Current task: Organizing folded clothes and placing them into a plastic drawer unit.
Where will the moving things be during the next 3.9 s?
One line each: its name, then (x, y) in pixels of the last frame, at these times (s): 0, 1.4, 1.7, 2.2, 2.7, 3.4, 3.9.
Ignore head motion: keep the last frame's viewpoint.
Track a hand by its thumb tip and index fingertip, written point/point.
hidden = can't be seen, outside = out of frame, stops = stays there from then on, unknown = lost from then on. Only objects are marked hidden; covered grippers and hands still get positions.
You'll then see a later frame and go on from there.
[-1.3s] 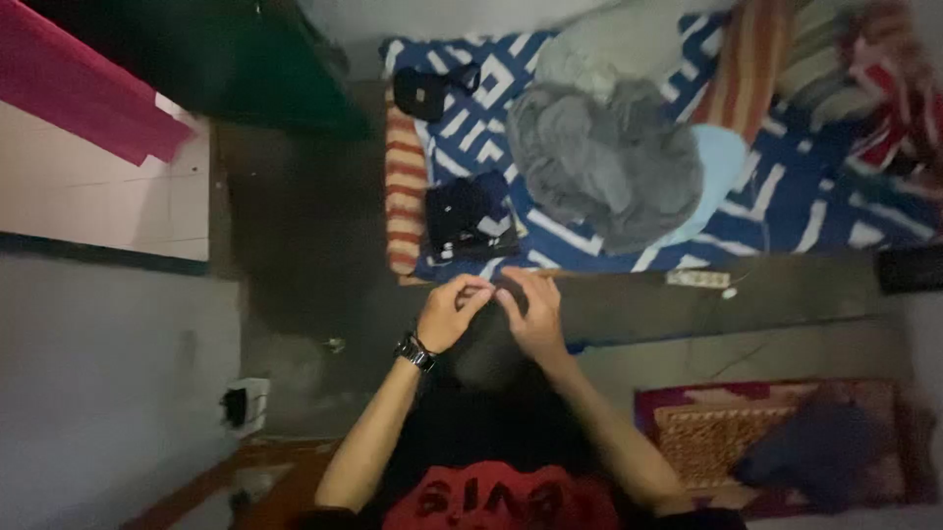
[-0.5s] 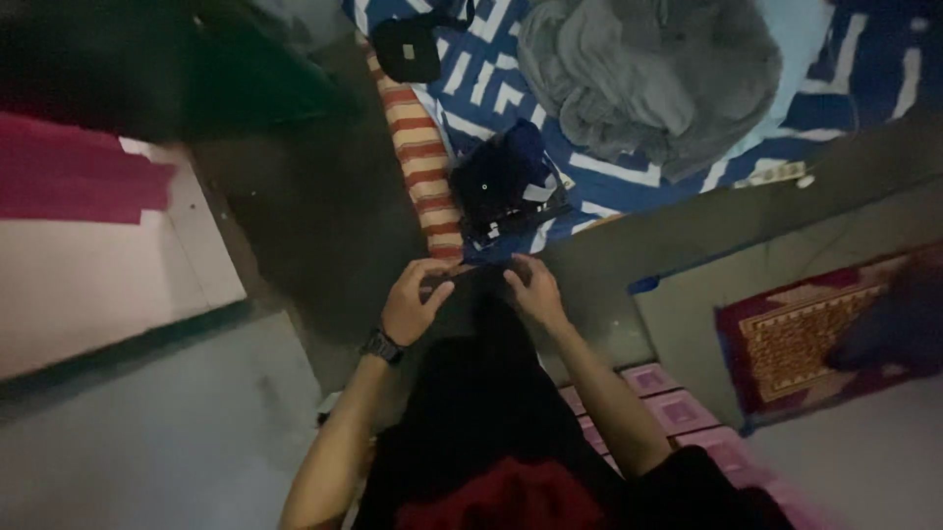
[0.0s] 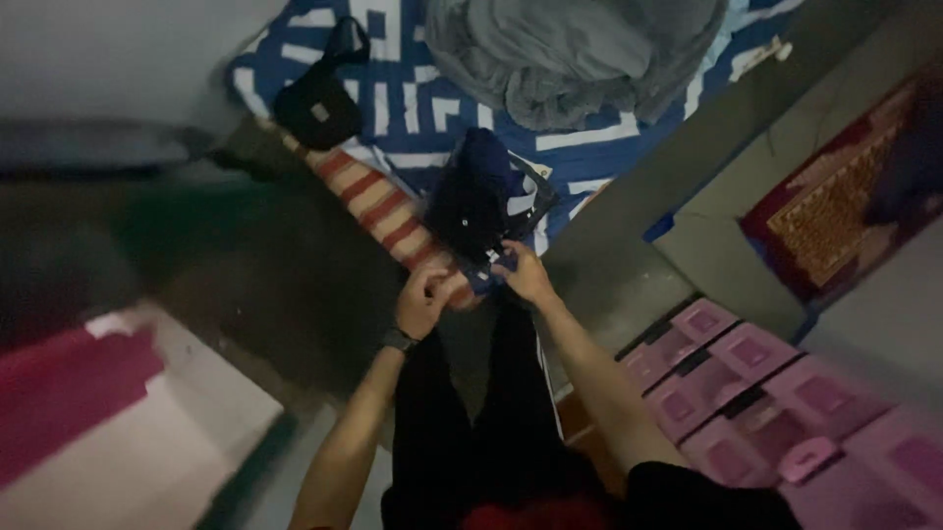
navy blue folded clothes bundle: (479, 188) (535, 283) (567, 347) (650, 450) (758, 514) (843, 478) (898, 467)
pink plastic drawer: (877, 486) (877, 486) (877, 486) (877, 486) (877, 486) (940, 519) outside
left hand: (449, 285)/(443, 271) (550, 316)/(558, 288) (598, 427)/(621, 398) outside outside outside outside
right hand: (492, 268)/(504, 241) (543, 346)/(602, 335) (602, 458)/(660, 449) outside outside outside outside

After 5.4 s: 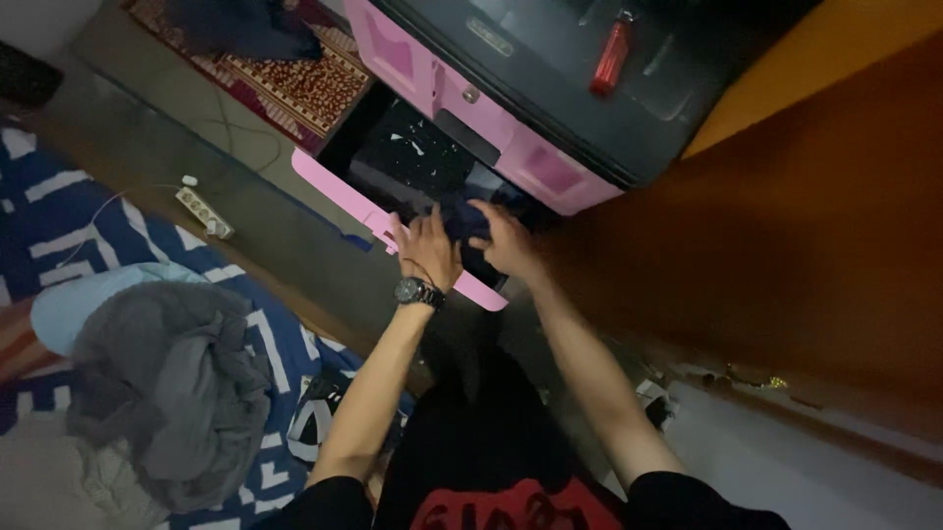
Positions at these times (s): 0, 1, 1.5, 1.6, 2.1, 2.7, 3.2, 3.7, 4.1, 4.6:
navy blue folded clothes bundle: (464, 219) (442, 234) (447, 248) (447, 248) (447, 248) hidden hidden hidden hidden hidden
pink plastic drawer: (395, 231) (384, 250) (379, 249) (387, 256) stops
black polo with grey collar, three buttons showing: (318, 420) (318, 420) (318, 420) (318, 420) (318, 420) (318, 420) (318, 420) (318, 420) (318, 420) (343, 431)
left hand: (455, 247)/(435, 204) (430, 265)/(371, 255) (391, 270)/(372, 258) (386, 269)/(360, 262) (423, 281)/(388, 260) (427, 354)/(417, 334) (402, 479)/(398, 470) outside outside (317, 517)/(316, 510)
right hand: (473, 236)/(476, 193) (460, 265)/(445, 254) (422, 300)/(419, 254) (437, 317)/(411, 273) (436, 312)/(410, 276) (420, 345)/(401, 328) (390, 456)/(384, 448) (336, 528)/(332, 521) (337, 488)/(336, 482) (354, 451)/(367, 449)

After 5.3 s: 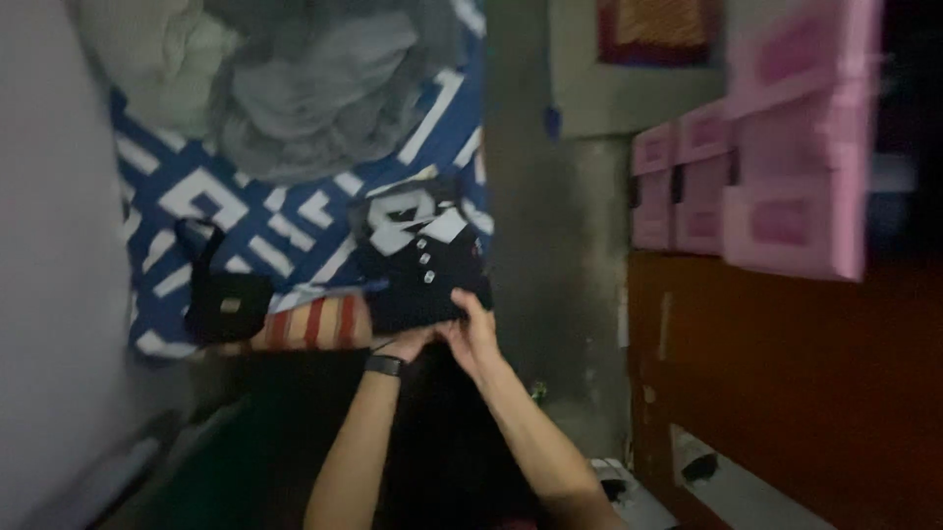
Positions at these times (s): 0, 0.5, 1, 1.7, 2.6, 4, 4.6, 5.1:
black polo with grey collar, three buttons showing: (424, 265) (630, 319) outside outside hidden hidden hidden hidden
left hand: (388, 291)/(413, 282) (559, 304)/(586, 300) outside outside unknown
right hand: (457, 295)/(448, 288) (858, 434)/(751, 358) outside outside unknown

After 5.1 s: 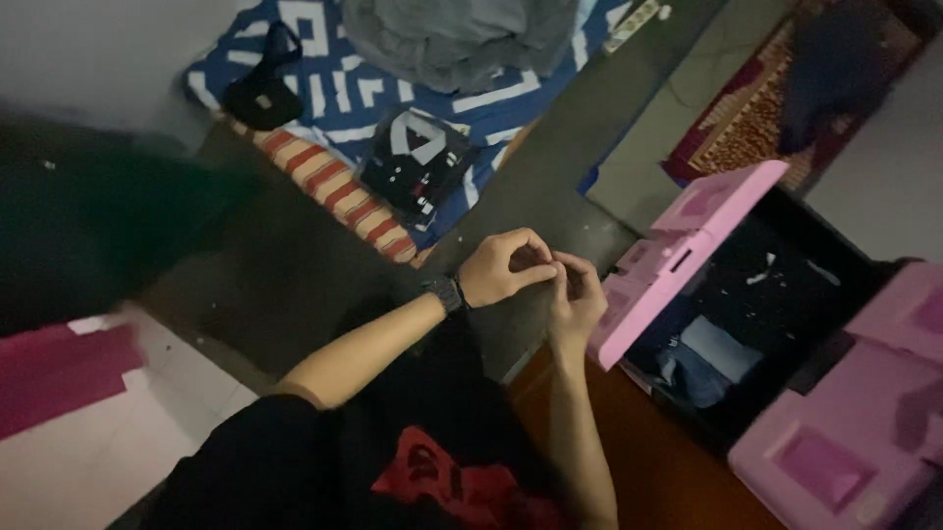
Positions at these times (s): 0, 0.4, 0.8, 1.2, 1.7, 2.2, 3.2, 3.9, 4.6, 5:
black polo with grey collar and red-white logo: (413, 165) (413, 165) (413, 165) (446, 146) (439, 145) (431, 117) (546, 155) outside outside outside
left hand: (552, 271)/(545, 258) (454, 204)/(448, 194) (396, 145)/(396, 129) (370, 113)/(370, 106) (376, 116)/(378, 114) (375, 113)/(376, 119) (511, 105)/(545, 91) outside outside outside
right hand: (557, 264)/(559, 256) (462, 196)/(465, 189) (430, 147)/(427, 146) (428, 145)/(433, 165) (429, 143)/(432, 163) (431, 113)/(437, 118) (530, 194)/(600, 184) outside outside outside

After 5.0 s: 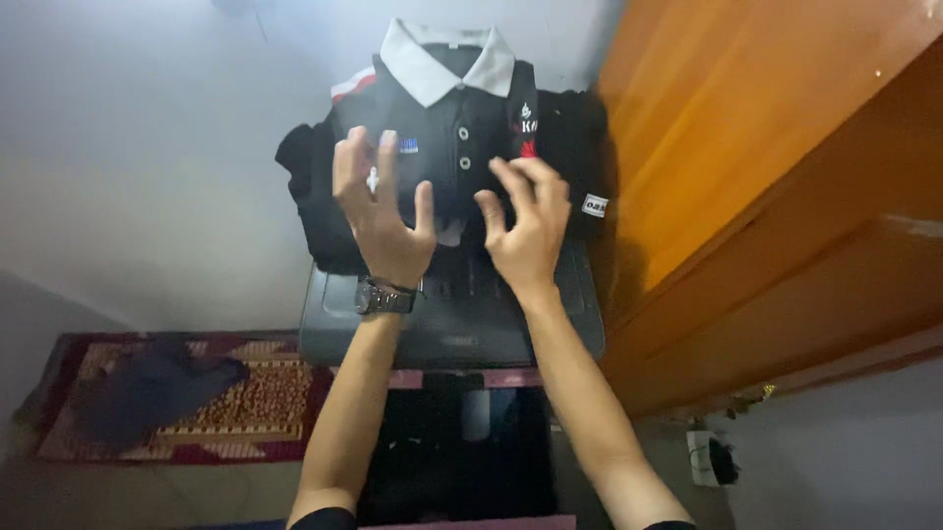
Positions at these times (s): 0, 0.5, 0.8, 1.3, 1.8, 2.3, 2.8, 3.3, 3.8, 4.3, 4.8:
left hand: (424, 185)/(388, 138) (387, 401)/(379, 396) outside outside outside outside outside outside outside outside outside
right hand: (478, 195)/(497, 163) (398, 401)/(395, 388) outside outside outside outside outside outside outside outside outside

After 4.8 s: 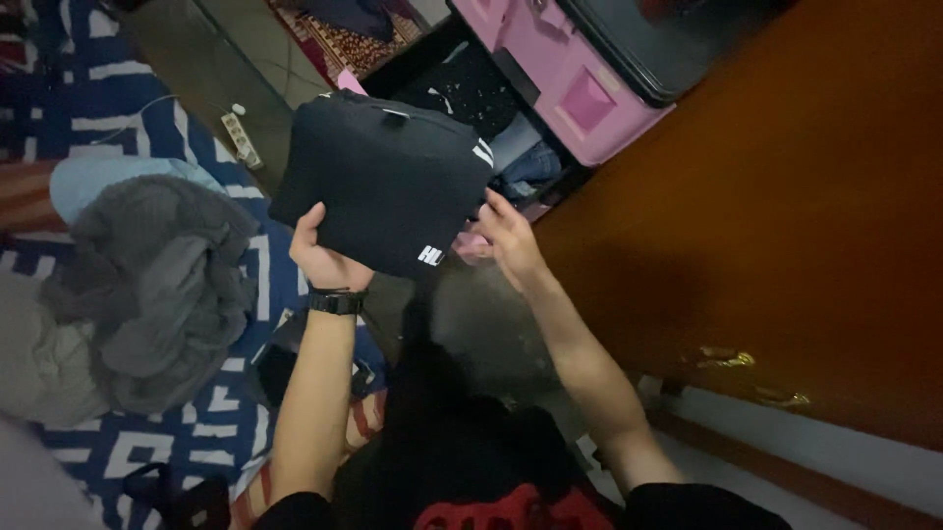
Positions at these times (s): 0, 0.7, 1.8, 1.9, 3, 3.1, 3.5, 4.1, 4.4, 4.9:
black folded shirt with white stripes and HL logo: (383, 183) (365, 140) (357, 191) (357, 186) (336, 307) (322, 335) (304, 399) (308, 407) stops
small black folded garment: (276, 371) (276, 371) (276, 371) (276, 371) (276, 371) (276, 371) (276, 371) (281, 319) (280, 321) (272, 315)
left hand: (321, 209)/(351, 180) (288, 106)/(304, 98) (255, 194)/(266, 185) (280, 190)/(279, 167) (270, 321)/(279, 310) (253, 344)/(261, 336) (226, 400)/(235, 388) (232, 397)/(244, 384) (224, 394)/(237, 381) (229, 398)/(243, 387)
right hand: (481, 213)/(472, 190) (533, 111)/(532, 104) (342, 130)/(331, 110) (359, 118)/(352, 101) (293, 260)/(295, 245) (282, 268)/(285, 258) (274, 324)/(287, 330) (289, 323)/(303, 333) (287, 327)/(304, 335) (282, 320)/(290, 310)

